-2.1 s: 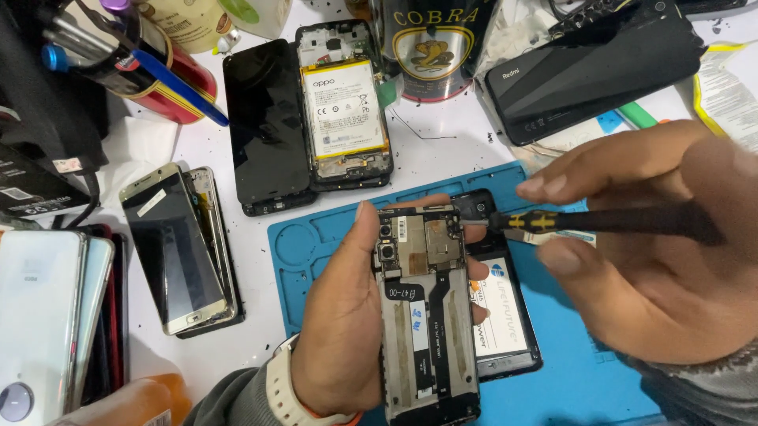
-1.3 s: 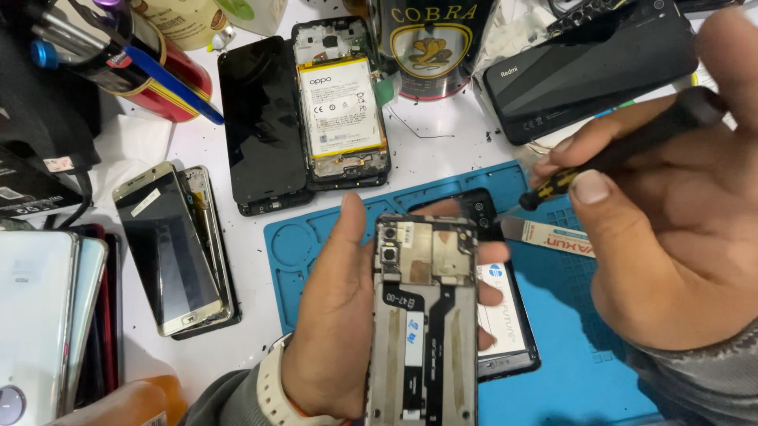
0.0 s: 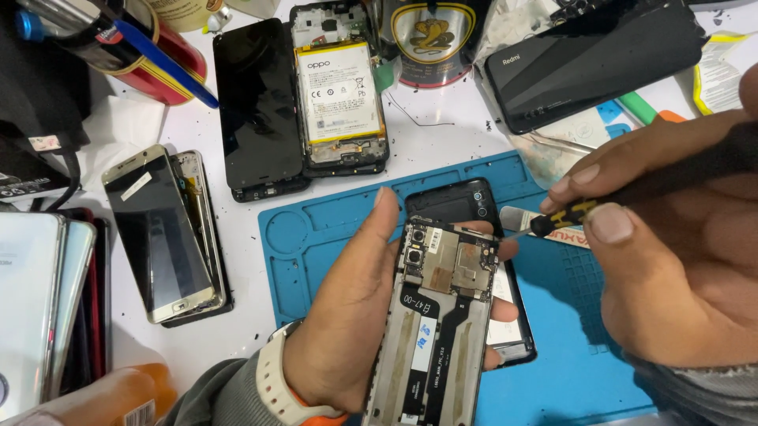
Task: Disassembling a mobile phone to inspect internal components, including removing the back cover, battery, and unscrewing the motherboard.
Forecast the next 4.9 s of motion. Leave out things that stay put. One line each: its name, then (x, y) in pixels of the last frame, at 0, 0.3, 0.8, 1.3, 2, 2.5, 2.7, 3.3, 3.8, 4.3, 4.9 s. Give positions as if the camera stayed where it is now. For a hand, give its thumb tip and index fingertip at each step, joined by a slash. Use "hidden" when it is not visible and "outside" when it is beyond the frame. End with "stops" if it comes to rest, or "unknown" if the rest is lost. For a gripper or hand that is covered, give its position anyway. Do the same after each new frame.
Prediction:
opened phone with exposed motherboard: (432, 334) (433, 331) (428, 324) (424, 323) (424, 323) (425, 323) (424, 323) (422, 321) (423, 323) (418, 323) (417, 325)
black and yellow precision screwdriver: (634, 194) (633, 194) (615, 202) (592, 194) (600, 200) (607, 187) (615, 180) (606, 197) (620, 182) (610, 192) (603, 200)
left hand: (390, 191)/(499, 223) (385, 190)/(499, 224) (381, 188)/(491, 217) (370, 191)/(474, 212) (358, 188)/(472, 210) (357, 187)/(475, 209) (358, 187)/(476, 207) (355, 190)/(472, 203) (357, 188)/(475, 204) (356, 185)/(470, 201) (355, 184)/(468, 199)
right hand: (604, 208)/(709, 93) (604, 211)/(714, 86) (560, 219)/(653, 138) (570, 229)/(660, 130) (560, 208)/(627, 158) (573, 202)/(704, 109) (603, 203)/(720, 86) (557, 213)/(590, 158) (591, 198)/(587, 153) (586, 203)/(581, 153) (575, 209)/(593, 155)

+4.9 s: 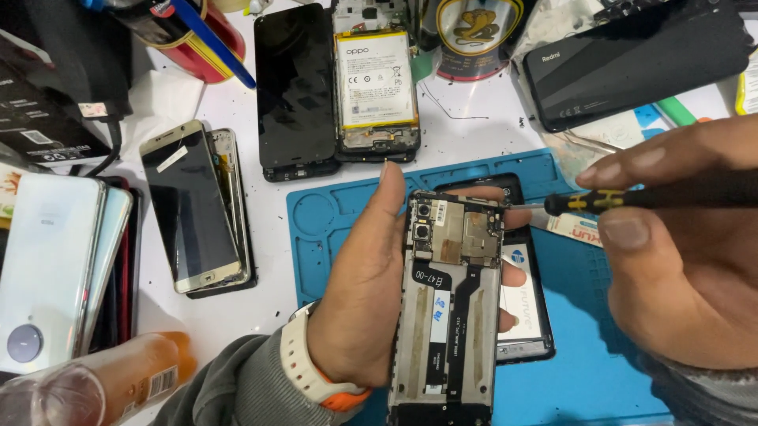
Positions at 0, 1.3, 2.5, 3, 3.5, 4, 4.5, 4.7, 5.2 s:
black and yellow precision screwdriver: (651, 196) (650, 197) (647, 191) (647, 193) (647, 193) (650, 192) (652, 189) (654, 190) (631, 188)
right hand: (622, 203)/(644, 151) (618, 205)/(641, 149) (636, 197)/(630, 154) (620, 209)/(628, 155) (630, 201)/(620, 155) (626, 206)/(617, 153) (641, 190)/(626, 151) (650, 181)/(627, 150) (617, 188)/(605, 142)

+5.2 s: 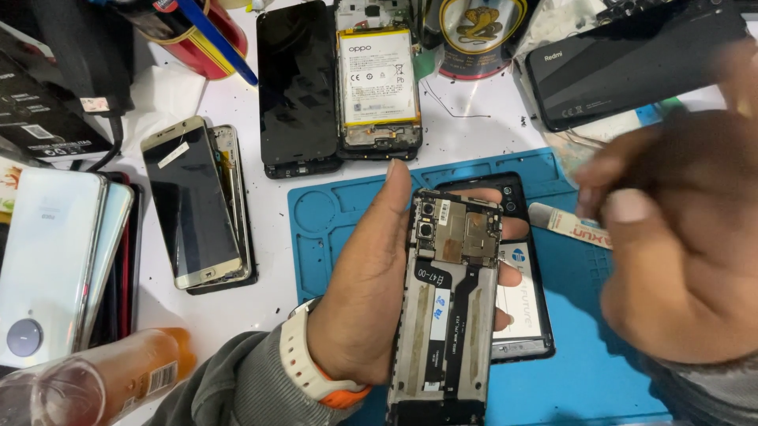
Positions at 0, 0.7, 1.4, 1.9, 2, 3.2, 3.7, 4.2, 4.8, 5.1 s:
black and yellow precision screwdriver: (634, 187) (537, 204) (520, 217) (523, 219) (521, 219) (524, 230) (528, 204) (682, 187) (638, 226) (639, 232)
left hand: (399, 167)/(502, 196) (399, 172)/(507, 201) (407, 173)/(500, 213) (407, 173)/(504, 210) (405, 172)/(497, 204) (418, 179)/(510, 213) (389, 166)/(485, 177) (406, 175)/(497, 179) (429, 185)/(510, 198) (427, 184)/(509, 200)
right hand: (619, 187)/(608, 141) (509, 219)/(534, 223) (506, 236)/(529, 213) (506, 233)/(527, 213) (506, 234)/(523, 211) (511, 238)/(530, 228) (530, 217)/(533, 219) (710, 215)/(643, 153) (622, 241)/(592, 194) (618, 255)/(593, 199)

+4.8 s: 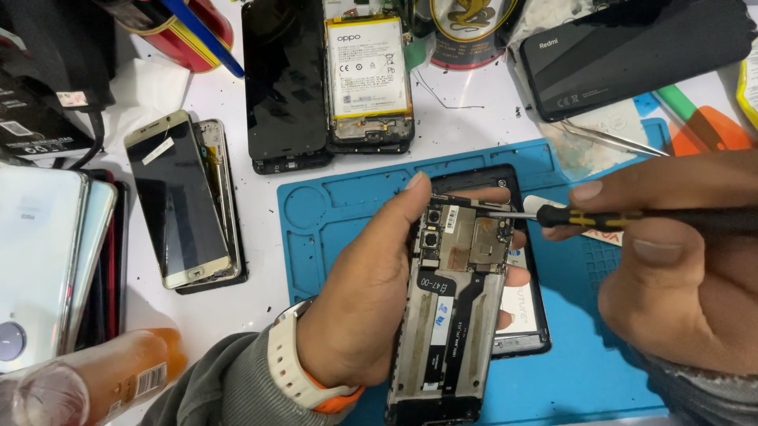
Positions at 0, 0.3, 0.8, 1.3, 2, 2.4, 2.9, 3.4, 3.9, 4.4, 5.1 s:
black and yellow precision screwdriver: (640, 219) (640, 225) (639, 224) (624, 224) (659, 218) (654, 204) (651, 199) (659, 201) (641, 205) (649, 204) (653, 198)
left hand: (423, 178)/(507, 192) (421, 178)/(505, 194) (421, 178)/(506, 191) (423, 175)/(506, 194) (413, 174)/(509, 199) (413, 173)/(514, 206) (413, 171)/(509, 204) stops
right hand: (622, 235)/(592, 186) (619, 249)/(592, 191) (617, 253)/(590, 187) (592, 235)/(616, 172) (597, 238)/outside (597, 224)/outside (603, 219)/outside (607, 236)/outside (605, 239)/outside (606, 228)/outside (616, 235)/outside

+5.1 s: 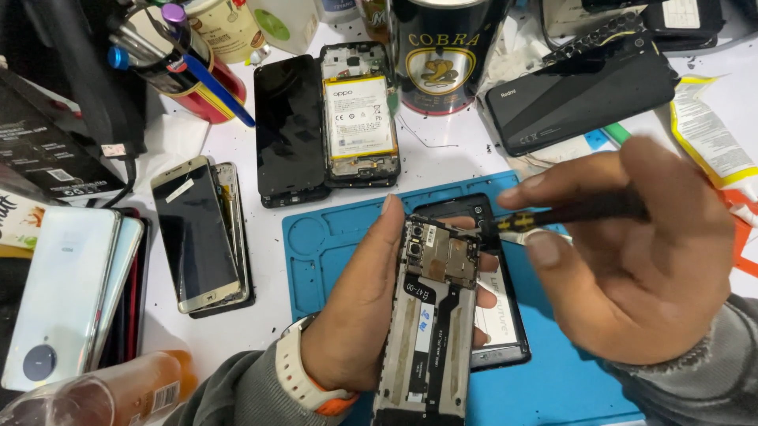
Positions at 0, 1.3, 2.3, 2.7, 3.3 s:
opened phone with exposed motherboard: (430, 324) (426, 323) (432, 331) (433, 333) (435, 341)
black and yellow precision screwdriver: (559, 215) (505, 231) (580, 206) (568, 216) (559, 231)
left hand: (392, 198)/(478, 224) (390, 201)/(486, 241) (405, 205)/(485, 236) (408, 207)/(489, 242) (414, 213)/(488, 252)
right hand: (548, 246)/(635, 154) (478, 238)/(482, 227) (605, 220)/(624, 131) (553, 230)/(549, 171) (535, 247)/(554, 187)

